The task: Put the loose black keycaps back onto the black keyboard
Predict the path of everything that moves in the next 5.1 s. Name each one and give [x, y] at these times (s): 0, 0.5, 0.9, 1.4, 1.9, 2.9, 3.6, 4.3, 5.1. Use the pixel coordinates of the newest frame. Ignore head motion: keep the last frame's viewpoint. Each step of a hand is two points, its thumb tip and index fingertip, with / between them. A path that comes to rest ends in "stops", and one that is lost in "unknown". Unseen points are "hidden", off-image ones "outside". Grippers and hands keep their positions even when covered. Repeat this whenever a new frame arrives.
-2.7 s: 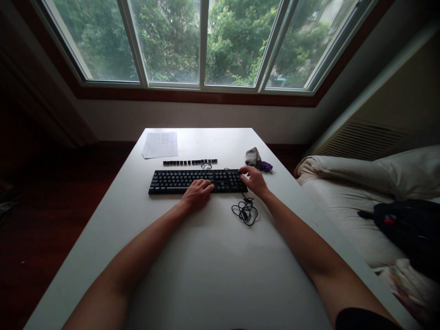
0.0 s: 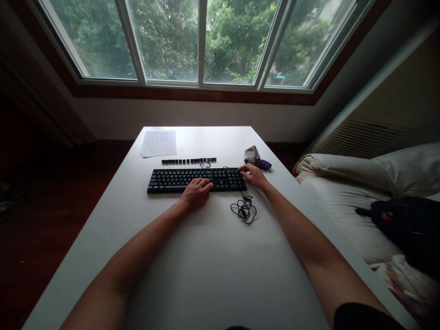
right hand: [241, 173]/[239, 171] [242, 172]/[240, 170] [242, 172]/[240, 170] [241, 172]/[239, 170] [242, 171]/[241, 170] [245, 172]/[242, 171] [245, 175]/[240, 173] [254, 176]/[255, 174] [252, 173]/[253, 173]

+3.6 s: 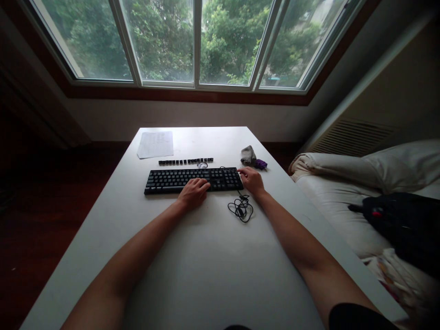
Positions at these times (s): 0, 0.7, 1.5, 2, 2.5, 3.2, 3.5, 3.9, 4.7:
metal keycap puller: hidden [250, 172] [248, 172] [249, 162] [247, 158] [243, 163] [246, 162] [247, 164] [239, 166]
right hand: [242, 175]/[237, 172] [250, 176]/[252, 174] [248, 172]/[250, 172] [247, 166]/[247, 165] [244, 162]/[244, 162] [239, 167]/[239, 167] [243, 167]/[242, 166] [246, 165]/[245, 166] [238, 169]/[239, 168]

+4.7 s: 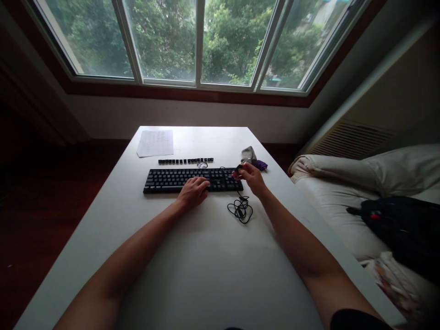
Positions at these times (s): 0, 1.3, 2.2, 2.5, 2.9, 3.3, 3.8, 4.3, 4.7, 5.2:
metal keycap puller: [240, 167] [221, 177] [223, 177] [223, 177] [246, 167] [246, 172] [245, 179] stops
black keycap: [234, 172] [212, 184] [210, 184] [210, 185] [205, 180] [206, 182] [212, 184] [233, 170] [238, 170] [237, 170]
right hand: [239, 169]/[239, 169] [219, 184]/[219, 182] [224, 182]/[222, 180] [223, 183]/[222, 180] [243, 172]/[242, 170] [235, 175]/[234, 172] [215, 188]/[213, 186] [234, 171]/[233, 169] [239, 172]/[238, 170] [239, 173]/[237, 171]

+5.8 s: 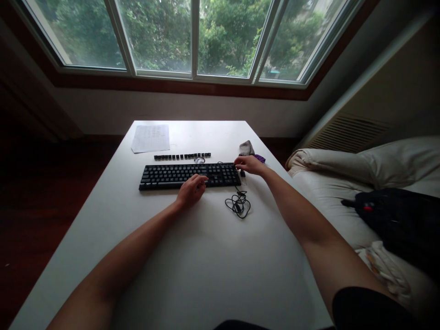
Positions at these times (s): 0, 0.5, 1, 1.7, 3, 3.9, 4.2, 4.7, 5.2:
left hand: [203, 185]/[208, 181] [204, 186]/[209, 182] [203, 185]/[208, 181] [202, 185]/[207, 182] [201, 184]/[206, 181] [194, 179]/[195, 175] [167, 168]/[165, 164] [147, 165]/[143, 164] [145, 164]/[143, 166]

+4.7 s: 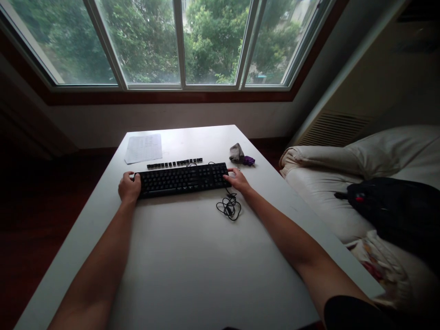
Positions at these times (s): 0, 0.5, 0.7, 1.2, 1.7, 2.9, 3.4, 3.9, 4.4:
left hand: [138, 175]/[134, 174] [136, 173]/[135, 175] [138, 174]/[136, 176] [142, 177]/[139, 176] [141, 177]/[142, 174] [143, 179]/[144, 177] [145, 178]/[144, 177] [174, 185]/[175, 178] [179, 192]/[179, 179]
right hand: [224, 176]/[226, 172] [226, 174]/[228, 172] [229, 171]/[229, 174] [230, 174]/[228, 177] [229, 173]/[226, 173] [226, 174]/[222, 171] [234, 174]/[235, 170] [234, 173]/[236, 172] [235, 167]/[237, 165]

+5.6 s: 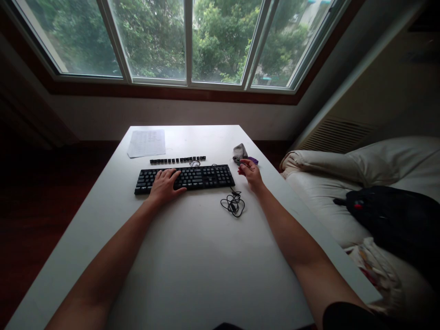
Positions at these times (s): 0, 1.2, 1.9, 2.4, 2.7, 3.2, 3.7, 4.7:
metal keycap puller: [242, 164] [232, 157] [231, 158] [234, 160] [236, 158] [238, 161] [231, 162] [211, 172]
left hand: [185, 188]/[182, 172] [184, 188]/[181, 172] [183, 188]/[180, 172] [184, 188]/[181, 171] [184, 187]/[181, 171] [184, 187]/[181, 171] [189, 183]/[188, 173] [199, 187]/[200, 183]
right hand: [241, 165]/[241, 161] [228, 161]/[230, 160] [227, 161]/[229, 161] [232, 164]/[231, 164] [235, 163]/[233, 163] [237, 162]/[237, 162] [229, 165]/[229, 165] [208, 175]/[210, 176]

